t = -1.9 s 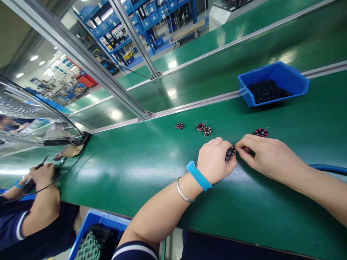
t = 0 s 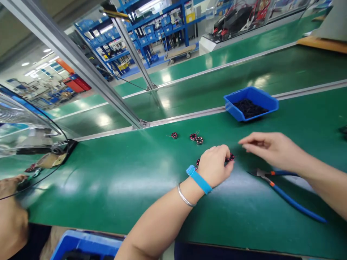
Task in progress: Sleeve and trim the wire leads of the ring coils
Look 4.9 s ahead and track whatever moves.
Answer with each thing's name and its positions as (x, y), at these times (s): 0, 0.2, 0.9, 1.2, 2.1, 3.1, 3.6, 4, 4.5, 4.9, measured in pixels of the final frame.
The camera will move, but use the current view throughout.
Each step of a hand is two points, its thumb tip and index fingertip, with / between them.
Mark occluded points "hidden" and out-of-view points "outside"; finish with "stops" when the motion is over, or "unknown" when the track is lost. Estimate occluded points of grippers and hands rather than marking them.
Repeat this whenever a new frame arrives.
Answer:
small black sleeve: (239, 144) (237, 152) (237, 153) (236, 153) (236, 153) (236, 153) (235, 153) (236, 156) hidden hidden
left hand: (230, 162)/(229, 160) (232, 160)/(233, 156) (231, 160)/(231, 156) (231, 159)/(232, 156) (230, 159)/(230, 157) (230, 159)/(230, 159) (230, 160)/(230, 158) (231, 161)/(232, 160) (231, 160)/(231, 159) (233, 161)/(233, 154)
right hand: (240, 142)/(237, 144) (238, 156)/(237, 159) (239, 152)/(237, 157) (240, 151)/(238, 157) (235, 156)/(235, 156) (233, 156)/(235, 157) (233, 155)/(234, 158) (234, 158)/(236, 161) (235, 156)/(232, 153) (236, 153)/(234, 160)

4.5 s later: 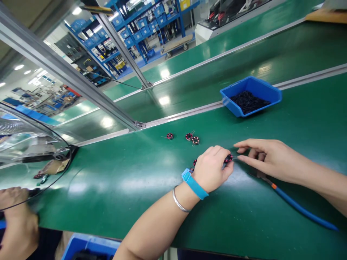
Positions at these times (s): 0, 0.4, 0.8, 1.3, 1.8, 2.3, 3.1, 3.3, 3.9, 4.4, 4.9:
black ring coil with pink windings: (228, 159) (228, 158) (229, 158) (249, 147) stops
black ring coil with copper windings: hidden hidden hidden (195, 172) (195, 172) (216, 166) (227, 176) (229, 179) (232, 183) (235, 192) (234, 185)
left hand: (230, 161)/(230, 159) (232, 161)/(232, 153) (232, 162)/(232, 152) (217, 183)/(196, 147) (231, 173)/(216, 143) (228, 170)/(212, 166) (246, 193)/(229, 176) (245, 194)/(231, 180) (241, 194)/(215, 170) (209, 155)/(201, 162) (211, 160)/(200, 172)
right hand: (234, 157)/(230, 153) (234, 153)/(233, 160) (234, 156)/(231, 163) (232, 163)/(229, 148) (248, 151)/(248, 135) (233, 178)/(235, 168) (224, 186)/(226, 180) (227, 186)/(228, 182) (228, 191)/(232, 185) (229, 201)/(232, 196) (229, 193)/(232, 188)

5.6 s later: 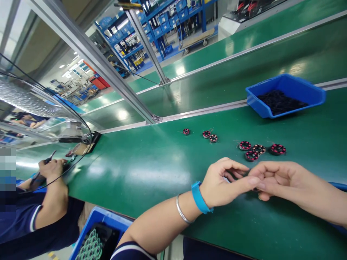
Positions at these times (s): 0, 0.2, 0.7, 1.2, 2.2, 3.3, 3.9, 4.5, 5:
black ring coil with copper windings: (256, 186) (250, 189) (252, 185) (249, 177) (208, 149) stops
black ring coil with pink windings: (245, 146) (245, 146) (245, 146) (245, 146) (245, 146) (247, 182) (249, 190) (244, 181) (246, 187)
left hand: (274, 185)/(247, 178) (259, 168)/(242, 177) (238, 154)/(220, 165) (282, 202)/(244, 174) (217, 155)/(212, 141) (251, 173)/(226, 186) (231, 163)/(208, 172) (273, 205)/(238, 176) (273, 212)/(241, 185)
right hand: (249, 187)/(249, 187) (248, 198)/(250, 191) (249, 184)/(249, 185) (247, 180)/(241, 172) (314, 116)/(315, 118) (247, 185)/(243, 183) (246, 188)/(243, 192) (242, 185)/(243, 182) (253, 166)/(259, 174)

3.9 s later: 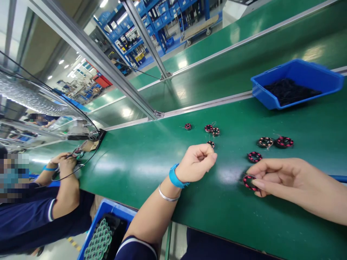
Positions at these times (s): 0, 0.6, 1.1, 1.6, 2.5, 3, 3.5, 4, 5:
black ring coil with copper windings: (266, 142) (266, 142) (266, 142) (266, 142) (266, 142) (266, 142) (266, 142) (266, 142) (259, 154)
black ring coil with pink windings: (251, 183) (246, 174) (249, 180) (216, 155) (215, 149) stops
black ring coil with pink windings: (255, 157) (255, 157) (255, 157) (255, 157) (259, 158) (264, 161) (264, 162) (238, 156) (223, 141)
left hand: (233, 156)/(209, 166) (277, 199)/(241, 170) (276, 205)/(244, 178) (230, 167)/(224, 153) (277, 170)/(248, 159) (294, 182)/(250, 164) (302, 188)/(249, 166) (242, 162)/(234, 156) (271, 161)/(255, 154)
right hand: (248, 181)/(246, 185) (244, 178)/(246, 176) (256, 158)/(263, 168) unknown

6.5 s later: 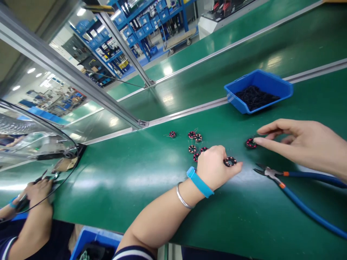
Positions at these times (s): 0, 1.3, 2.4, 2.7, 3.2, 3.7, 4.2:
black ring coil with copper windings: (230, 162) (223, 157) stops
black ring coil with pink windings: (251, 144) (237, 175) (251, 191) (247, 184) (245, 181) (242, 176) (244, 186)
left hand: (244, 166)/(223, 162) (270, 198)/(234, 172) (284, 226)/(238, 177) (279, 217)/(235, 173) (276, 214)/(235, 169) (271, 206)/(235, 168) (258, 201)/(243, 185)
right hand: (250, 141)/(260, 137) (236, 175)/(240, 181) (246, 168)/(259, 173) (240, 175)/(252, 180) (237, 180)/(251, 184) (236, 169)/(249, 177) (239, 164)/(245, 160)

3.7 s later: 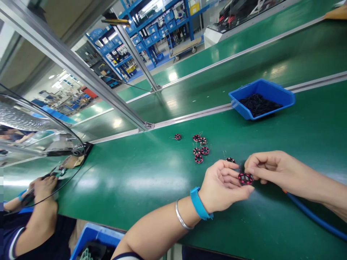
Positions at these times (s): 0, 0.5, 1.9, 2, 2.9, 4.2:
black ring coil with pink windings: (246, 178) (248, 189) (199, 152) (215, 184) (235, 189) (227, 192)
left hand: (274, 206)/(238, 170) (261, 203)/(247, 187) (203, 155)/(199, 144) (230, 196)/(214, 179) (264, 218)/(226, 174) (252, 220)/(236, 191)
right hand: (240, 170)/(252, 179) (243, 166)/(249, 163) unknown

